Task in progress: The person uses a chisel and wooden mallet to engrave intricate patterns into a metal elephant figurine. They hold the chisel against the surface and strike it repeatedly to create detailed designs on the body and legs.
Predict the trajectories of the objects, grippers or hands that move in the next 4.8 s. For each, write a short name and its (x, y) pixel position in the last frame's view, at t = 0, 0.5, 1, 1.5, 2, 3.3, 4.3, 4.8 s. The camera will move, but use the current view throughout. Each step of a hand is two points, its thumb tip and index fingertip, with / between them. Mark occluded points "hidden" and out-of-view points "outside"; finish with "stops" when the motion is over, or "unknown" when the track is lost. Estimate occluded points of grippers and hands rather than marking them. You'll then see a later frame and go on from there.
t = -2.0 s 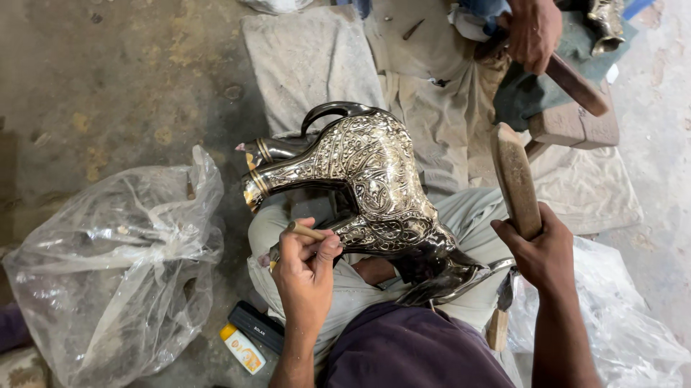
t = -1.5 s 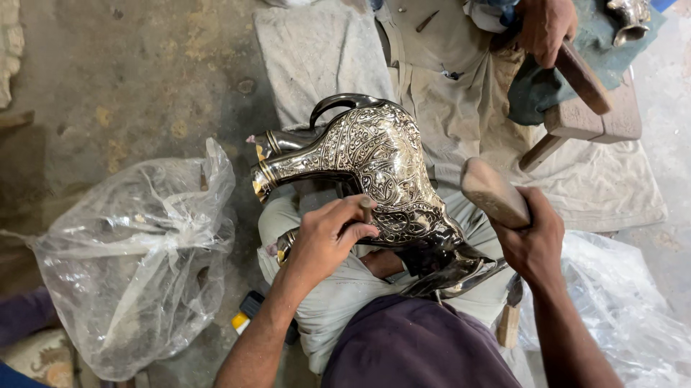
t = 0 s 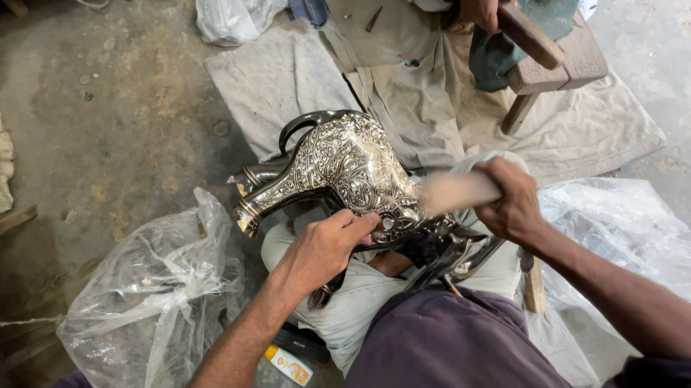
wooden stick mallet: (473, 191) (464, 209) (510, 190) (448, 183) (373, 158) (402, 166) (461, 194) (471, 219)
small metal chisel: (383, 225) (383, 230) (383, 226) (327, 233) (322, 237) (334, 234) (345, 238) (338, 233)
left hand: (356, 237)/(376, 219) (355, 236)/(378, 220) (361, 235)/(375, 219) (342, 239)/(327, 224) (341, 237)/(327, 234) (349, 240)/(335, 228) (353, 244)/(343, 233) (352, 245)/(347, 225)
right hand: (464, 193)/(477, 173) (480, 200)/(478, 176) (481, 192)/(487, 178) (487, 200)/(461, 158) (427, 172)/(388, 140) (447, 175)/(416, 152) (465, 190)/(442, 172) (483, 219)/(452, 190)

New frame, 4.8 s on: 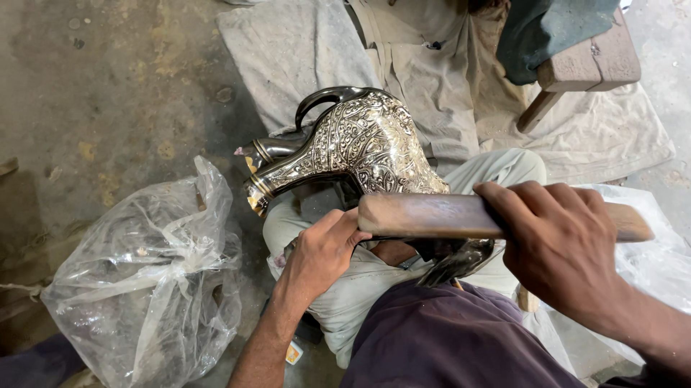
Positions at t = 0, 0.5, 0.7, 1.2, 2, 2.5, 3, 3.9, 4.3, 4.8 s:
wooden stick mallet: (499, 218) (501, 177) (487, 152) (447, 149) (452, 111) (457, 166) (478, 185) (477, 190) (476, 189) (488, 181)
small metal chisel: (352, 218) (345, 213) (343, 214) (342, 213) (353, 208) (359, 211) (362, 216) (372, 214) stops
left hand: (366, 232)/(363, 210) (358, 226)/(344, 203) (359, 226)/(343, 206) (358, 224)/(343, 210) (361, 225)/(351, 199) (363, 229)/(358, 203) (361, 229)/(364, 201) (363, 233)/(375, 206) stops
right hand: (511, 219)/(483, 185) (511, 176)/(480, 148) (491, 161)/(454, 132) (460, 152)/(432, 122) (476, 166)/(450, 131) (474, 176)/(463, 146) (491, 186)/(472, 161) (486, 193)/(482, 167) (484, 188)/(483, 166) (492, 197)/(490, 170)

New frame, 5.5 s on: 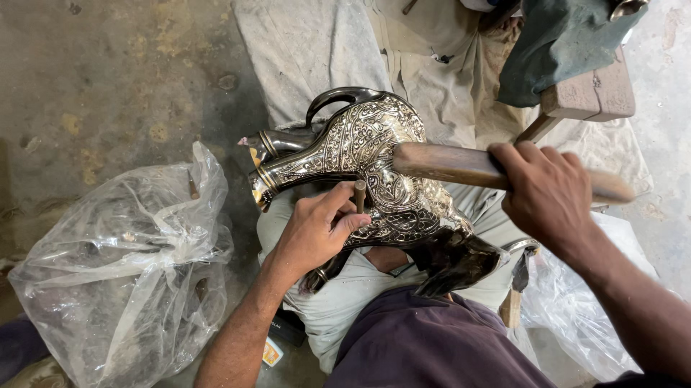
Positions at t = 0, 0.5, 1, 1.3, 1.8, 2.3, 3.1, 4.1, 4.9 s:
wooden stick mallet: (507, 171) (485, 167) (485, 171) (472, 138) (481, 186) (495, 194) (488, 202) (457, 160) (499, 178)
small metal chisel: (360, 197) (360, 201) (363, 201) (365, 201) (369, 208) (370, 206) (334, 191) (361, 200) (357, 202)
left hand: (371, 218)/(363, 185) (371, 220)/(363, 193) (374, 222)/(366, 193) (375, 223)/(369, 194) (373, 226)/(369, 197) (377, 222)/(373, 196) (353, 209)/(344, 189) (366, 223)/(363, 193) (361, 222)/(361, 191)
right hand: (510, 170)/(498, 153) (486, 171)/(473, 143) (488, 183)/(474, 156) (484, 185)/(473, 155) (482, 195)/(473, 171) (501, 204)/(489, 172) (500, 212)/(485, 182) (476, 194)/(465, 167) (493, 176)/(486, 158)

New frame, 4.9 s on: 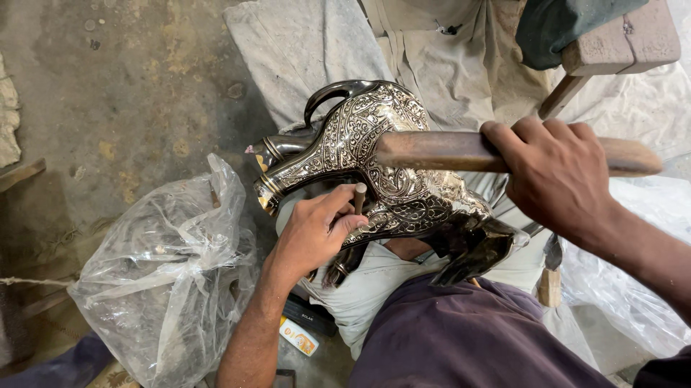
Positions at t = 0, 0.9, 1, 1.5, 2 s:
wooden stick mallet: (513, 153) (462, 137) (452, 155) (482, 169) (487, 183)
small metal chisel: (360, 199) (362, 200) (362, 200) (367, 207) (376, 214)
left hand: (366, 219)/(362, 188) (371, 218)/(362, 191) (369, 219)/(362, 190) (370, 221)/(370, 193) (369, 224)/(379, 199)
right hand: (506, 151)/(496, 133) (483, 170)/(462, 143) (477, 173)/(470, 148) (485, 174)/(467, 145) (490, 181)/(482, 157)

